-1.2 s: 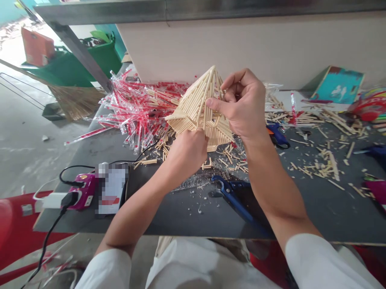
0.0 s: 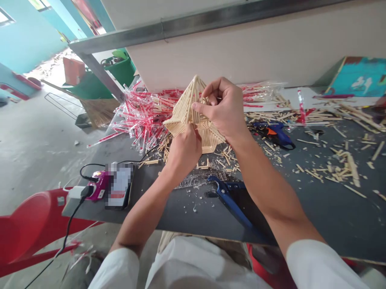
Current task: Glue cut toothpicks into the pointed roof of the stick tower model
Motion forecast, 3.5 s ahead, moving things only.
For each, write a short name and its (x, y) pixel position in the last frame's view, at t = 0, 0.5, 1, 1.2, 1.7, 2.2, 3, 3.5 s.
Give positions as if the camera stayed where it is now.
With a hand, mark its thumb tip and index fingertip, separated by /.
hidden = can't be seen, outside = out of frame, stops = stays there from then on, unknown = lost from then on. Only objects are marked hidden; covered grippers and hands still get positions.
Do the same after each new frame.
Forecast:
left hand: (195, 135)/(196, 133) (194, 130)/(196, 134) (193, 128)/(195, 135) stops

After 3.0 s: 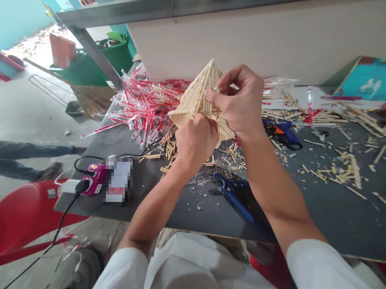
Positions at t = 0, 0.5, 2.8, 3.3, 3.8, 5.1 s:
long wooden stick: (204, 106) (203, 106) (206, 116) (206, 151) (211, 157) (213, 161)
left hand: (206, 119)/(203, 128) (206, 119)/(203, 128) (203, 133)/(199, 142) (200, 160)/(195, 167) (202, 166)/(199, 169) (208, 165)/(206, 164)

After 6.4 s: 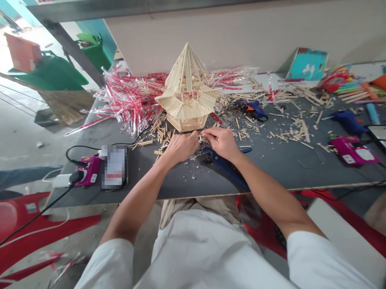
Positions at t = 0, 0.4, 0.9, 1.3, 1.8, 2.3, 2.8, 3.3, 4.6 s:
blue-handled cutter: (222, 164) (222, 164) (222, 164) (222, 164) (222, 164) (222, 157) (215, 152) (209, 151) (203, 148)
long wooden stick: (200, 134) (200, 134) (199, 134) (200, 132) (203, 132) (200, 132) (195, 133) (197, 141) (194, 141)
left hand: (197, 139)/(194, 140) (196, 139)/(194, 140) (196, 137)/(194, 139) (196, 136)/(195, 137) (192, 137)/(194, 137) (191, 138)/(194, 139) (184, 143)/(188, 141) (189, 146)/(193, 142) (187, 148)/(192, 145)
right hand: (203, 134)/(199, 135) (202, 134)/(199, 134) (202, 134)/(200, 135) (204, 132)/(203, 134) (215, 146)/(215, 136) (224, 165)/(226, 149) (218, 153)/(225, 165) (210, 152)/(213, 164) (207, 154)/(206, 163)

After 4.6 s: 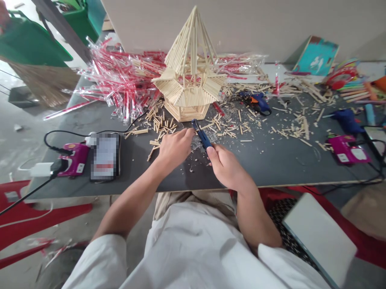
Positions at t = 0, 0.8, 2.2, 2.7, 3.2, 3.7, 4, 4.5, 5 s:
blue-handled cutter: (204, 140) (205, 139) (220, 142) (216, 157) stops
long wooden stick: (194, 132) (194, 132) (196, 134) hidden hidden hidden hidden (177, 141) (177, 141)
left hand: (186, 140)/(191, 136) (189, 137)/(192, 133) (190, 134)/(191, 133) (190, 135)/(190, 133) (194, 132)/(190, 136) (222, 105)/(217, 105) (218, 94)/(222, 65) (211, 92)/(212, 65) (179, 85)/(178, 56)
right hand: (208, 147)/(206, 156) (207, 147)/(209, 161) (218, 152)/(227, 156) (242, 116)/(244, 116) (247, 102)/(244, 105) (237, 96)/(239, 98) (214, 67)/(216, 81) (202, 65)/(204, 81) (207, 106)/(209, 85)

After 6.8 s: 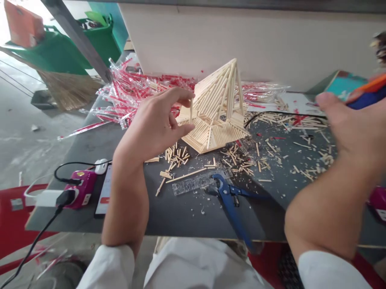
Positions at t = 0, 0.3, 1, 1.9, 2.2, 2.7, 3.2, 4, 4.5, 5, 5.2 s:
blue glue gun with orange trigger: (371, 88) (383, 46) (330, 67) (306, 80) (303, 84) (306, 85) (302, 89) (306, 86) (311, 80) (313, 79) (318, 74)
short cut wooden stick piece: (191, 110) (192, 112) (198, 106) (200, 109) (200, 110) (200, 109) (199, 111) stops
left hand: (191, 127)/(197, 101) (192, 128)/(194, 103) (198, 123)/(199, 93) (201, 126)/(202, 98) (200, 126)/(201, 99) (200, 126)/(201, 98) (201, 127)/(202, 100) (201, 127)/(201, 102) (200, 127)/(200, 102) (200, 130)/(200, 104) (200, 131)/(201, 105)
right hand: (306, 104)/outside (329, 72)/outside (277, 101)/(313, 71) (290, 101)/(302, 59) (291, 101)/(300, 59) (299, 101)/(303, 63) (294, 106)/(294, 69) (294, 104)/(300, 65) (299, 102)/(309, 60) (298, 101)/(312, 57) (297, 101)/(310, 56)

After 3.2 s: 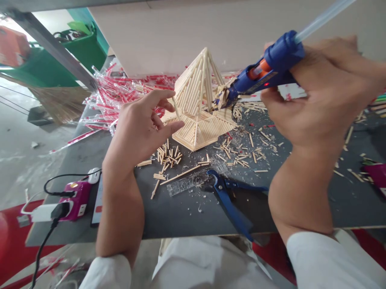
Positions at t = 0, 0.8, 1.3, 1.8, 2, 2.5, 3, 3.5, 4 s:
blue glue gun with orange trigger: (265, 70) (268, 65) (273, 59) (275, 58) (278, 53) (271, 59) (275, 57) stops
short cut wooden stick piece: (176, 108) (176, 109) (176, 110) (178, 111) (178, 111) (179, 115) stops
left hand: (180, 125)/(177, 96) (180, 124)/(177, 98) (178, 124)/(176, 99) (180, 128)/(177, 101) (180, 129)/(178, 101) (182, 129)/(179, 102) (182, 130)/(179, 103) stops
right hand: (270, 90)/(263, 51) (270, 88)/(268, 45) (274, 86)/(276, 38) (273, 85)/(278, 35) (273, 84)/(276, 34) (273, 77)/(275, 32) (278, 76)/(278, 27) (278, 76)/(282, 22) (277, 72)/(279, 24)

